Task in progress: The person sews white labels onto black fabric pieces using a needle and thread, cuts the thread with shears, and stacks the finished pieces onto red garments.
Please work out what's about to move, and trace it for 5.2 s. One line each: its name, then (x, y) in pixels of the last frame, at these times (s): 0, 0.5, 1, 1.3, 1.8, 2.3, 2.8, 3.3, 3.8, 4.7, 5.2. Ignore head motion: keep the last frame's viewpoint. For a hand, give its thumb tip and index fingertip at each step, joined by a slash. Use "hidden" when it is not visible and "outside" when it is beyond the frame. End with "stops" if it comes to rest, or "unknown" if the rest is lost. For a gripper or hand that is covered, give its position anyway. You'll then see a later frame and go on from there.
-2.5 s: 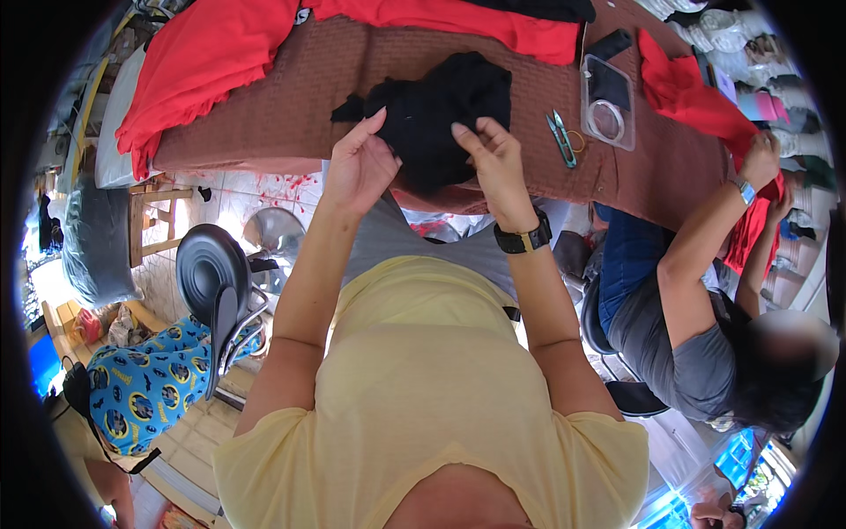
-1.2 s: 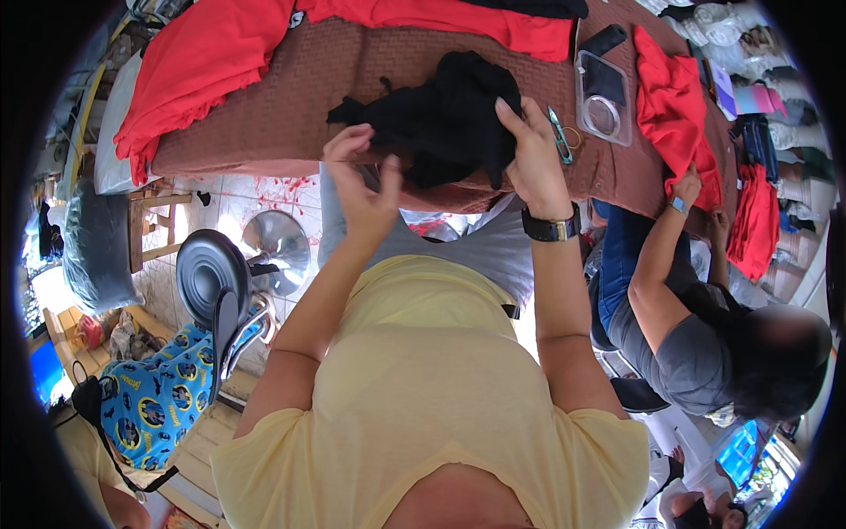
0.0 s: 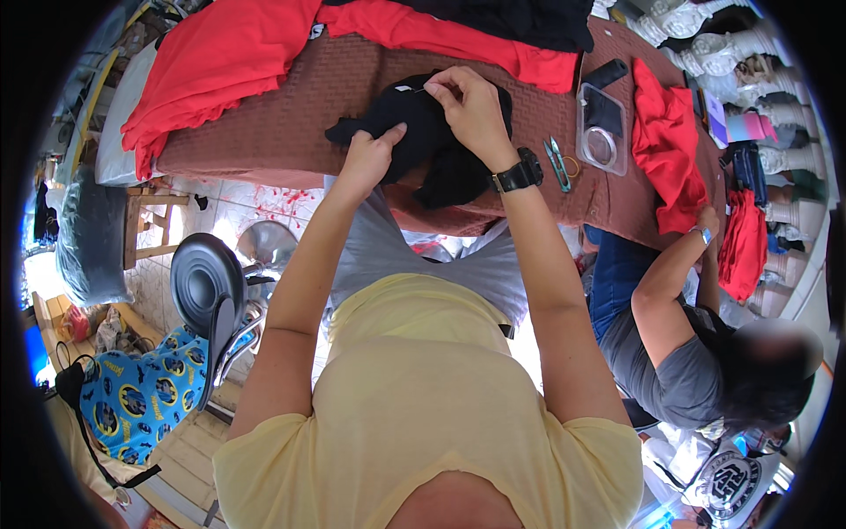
black fabric piece with white label: (426, 132) (424, 131) (414, 129) (416, 130) (419, 131) (420, 128) (421, 128) (446, 114) (465, 128) (442, 147) (438, 146)
sewing needle: (420, 90) (433, 89) (421, 90) (422, 84) (428, 86) (428, 89) hidden hidden hidden hidden (451, 136)
left hand: (401, 119)/(402, 126) (402, 96)/(412, 97) (401, 82)/(405, 82) (409, 88)/(412, 78) (414, 91)/(417, 81) (416, 89)/(418, 87) (418, 88)/(420, 84) (421, 55)/(424, 36) (374, 92)/(414, 119) (405, 144)/(413, 135) (423, 138)/(432, 132)
right hand: (433, 90)/(436, 87) (448, 87)/(450, 86) (437, 99)/(436, 94) (441, 98)/(437, 89) (447, 96)/(443, 87) (446, 99)/(440, 87) (436, 105)/(436, 81) (456, 40)/(447, 44) (459, 77)/(461, 63) (482, 146)/(484, 149) (457, 148)/(463, 134)

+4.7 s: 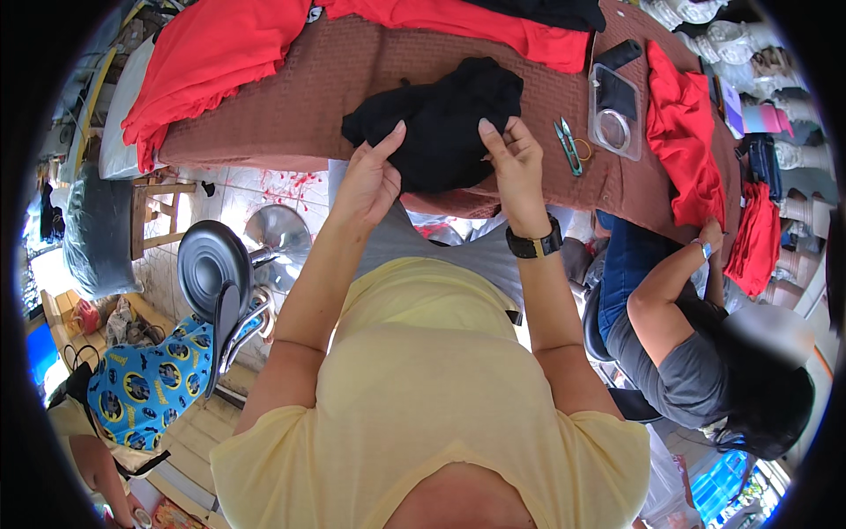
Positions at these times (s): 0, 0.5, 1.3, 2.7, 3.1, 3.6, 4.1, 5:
black fabric piece with white label: (439, 124) (432, 123) (404, 120) (396, 103) (390, 97) (384, 91) (385, 90) (416, 109)
sewing needle: hidden (445, 113) (421, 101) hidden hidden (401, 87) (403, 84) (435, 102)
left hand: (399, 122)/(408, 114) (415, 115)/(426, 109) (387, 112)/(400, 101) (423, 99)/(430, 91) (406, 78)/(425, 83) (384, 73)/(401, 74) (383, 70)/(410, 74) (415, 88)/(433, 90)
right hand: (481, 123)/(484, 126) (451, 124)/(458, 110) (437, 109)/(442, 103) outside (419, 115)/(419, 106) (404, 102)/(407, 90) (407, 100)/(408, 87) (436, 120)/(437, 108)

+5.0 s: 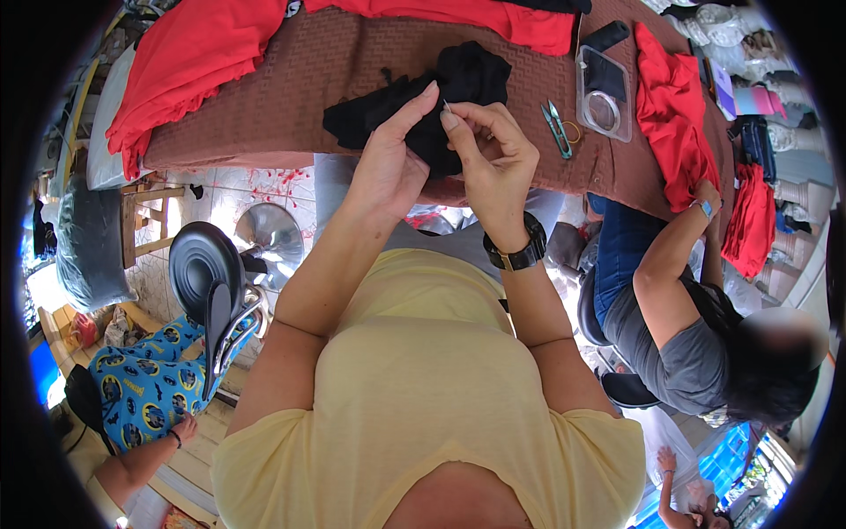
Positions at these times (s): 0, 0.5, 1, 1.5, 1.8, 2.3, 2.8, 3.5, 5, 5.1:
sewing needle: (446, 103) (453, 105) (450, 102) (452, 101) (459, 92) (458, 86) (460, 84) (456, 81) (473, 107) (475, 110)
left hand: (424, 88)/(442, 90) (435, 92)/(447, 96) (434, 89)/(448, 94) (433, 87)/(449, 95) (433, 92)/(455, 90) (419, 87)/(459, 84) (416, 87)/(457, 82) (415, 85)/(457, 80) (470, 124)/(466, 110) (477, 126)/(472, 110)
right hand: (447, 122)/(448, 109) (454, 123)/(456, 113) (452, 122)/(451, 111) (451, 118)/(453, 109) (467, 109)/(476, 104) (465, 144)/(472, 130) (466, 128)/(475, 122) (488, 135)/(492, 121) (490, 86)/(496, 83) (482, 84)/(488, 81)

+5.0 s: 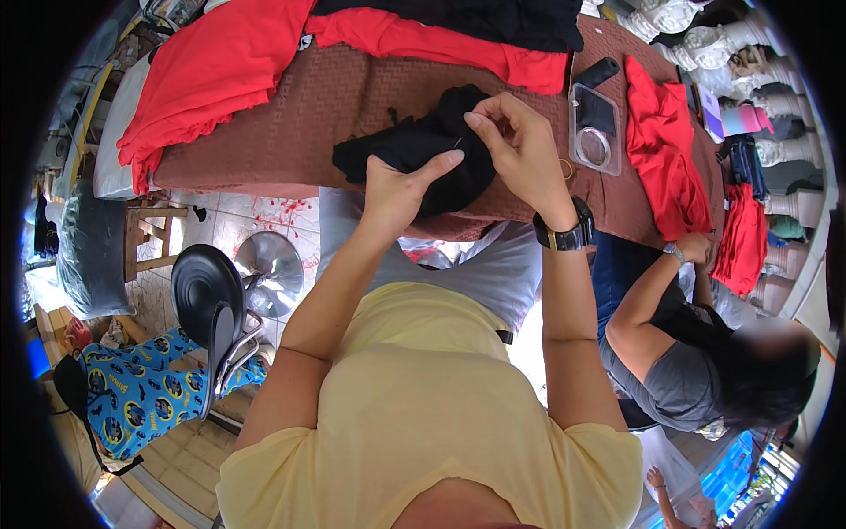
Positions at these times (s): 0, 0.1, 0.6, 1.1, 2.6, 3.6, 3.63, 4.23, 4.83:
sewing needle: (459, 142) (460, 145) (447, 142) (440, 136) hidden hidden hidden (464, 98) (477, 97)
left hand: (455, 158)/(452, 145) (462, 159)/(458, 145) (438, 143)/(446, 133) (438, 148)/(442, 141) (430, 188)/(423, 171) (421, 171)/(418, 153) (421, 170)/(418, 153) (445, 137)/(439, 126) (366, 110)/(360, 102)
right hand: (473, 121)/(479, 119) (465, 119)/(472, 117) (458, 175)/(465, 176) (440, 166)/(458, 146) unknown

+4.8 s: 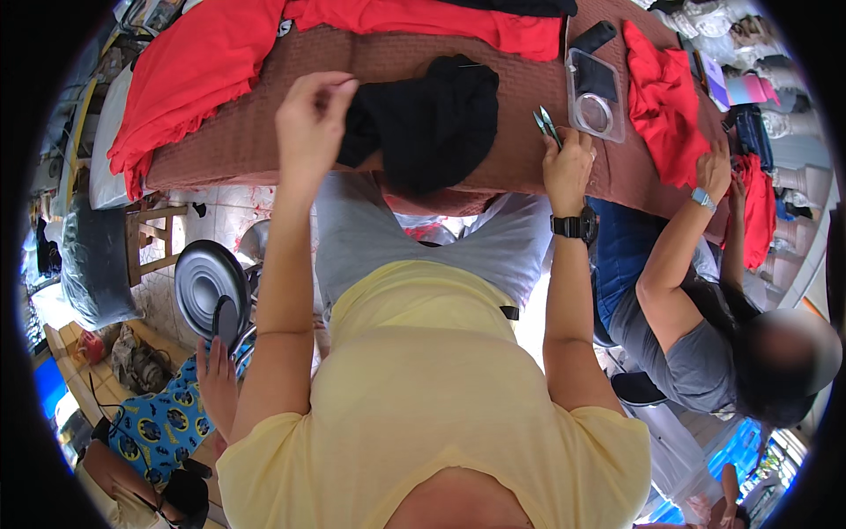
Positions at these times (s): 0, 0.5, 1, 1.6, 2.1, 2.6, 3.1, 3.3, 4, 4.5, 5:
green thread snips: (549, 132) (568, 117) (448, 125) (411, 134) (410, 134) (409, 135) (543, 130) (546, 125) (554, 132) (561, 137) (561, 137)
black thread: hidden hidden hidden hidden hidden hidden hidden hidden (420, 190) (435, 264) (480, 177)
left hand: (353, 86)/(346, 79) (400, 73)/(394, 75) (404, 71)/(401, 79) (400, 83)/(404, 95) (403, 86)/(405, 96) (401, 89)/(404, 99) (388, 85)/(394, 89) (406, 95)/(410, 97) (217, 242)/(229, 261) (185, 453)/(191, 443) (465, 130)/(483, 122)
right hand: (549, 139)/(561, 132) (556, 124)/(561, 131) (438, 119)/(428, 107) (416, 102)/(395, 123) (414, 99)/(398, 121) (411, 99)/(399, 123) (529, 128)/(538, 118) (533, 130)/(552, 106) (540, 116)/(530, 116) (582, 171)/(577, 172) (524, 173)/(529, 167)

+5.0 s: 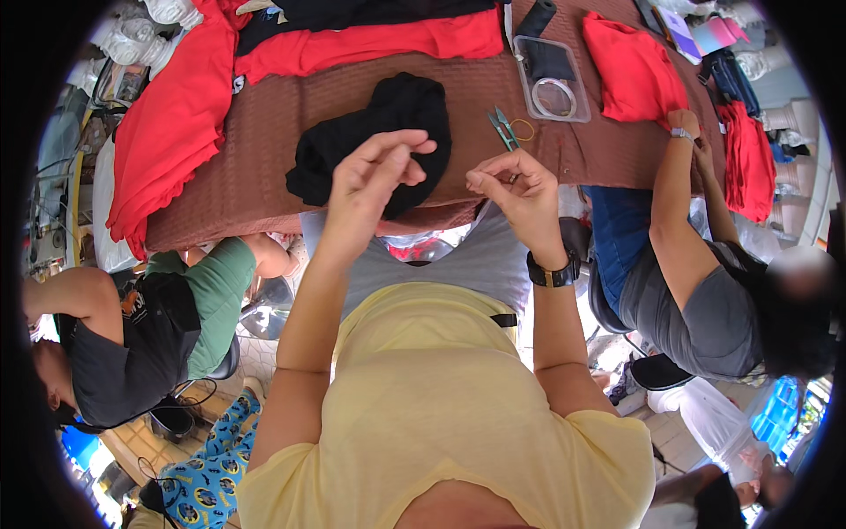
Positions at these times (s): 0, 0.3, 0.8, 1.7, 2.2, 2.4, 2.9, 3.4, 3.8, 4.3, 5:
sewing needle: hidden (456, 176) (456, 166) (458, 169) (463, 177) (449, 197) (463, 180) hidden hidden hidden hidden
black thread: (430, 193) (442, 199) (451, 179) (455, 175) (457, 183) (448, 190) (459, 182) (437, 201) (418, 217) (395, 238) (557, 194)
left hand: (400, 153)/(419, 139) (439, 183)/(457, 150) (448, 184)/(454, 158) (448, 179)/(446, 172) (448, 180)/(444, 176) (444, 179)/(441, 176) (450, 188)/(453, 183) (457, 183)/(455, 173) (444, 207)/(442, 199) (353, 271)/(350, 267) (504, 299)/(515, 292)
right hand: (478, 179)/(481, 172) (462, 186)/(457, 175) (466, 177)/(459, 169) (465, 177)/(462, 170) (465, 183)/(466, 178) (458, 197)/(458, 192) (464, 189)/(467, 182) (459, 190)/(462, 182) (458, 191)/(456, 189) (605, 100)/(597, 100) (583, 58)/(580, 56)

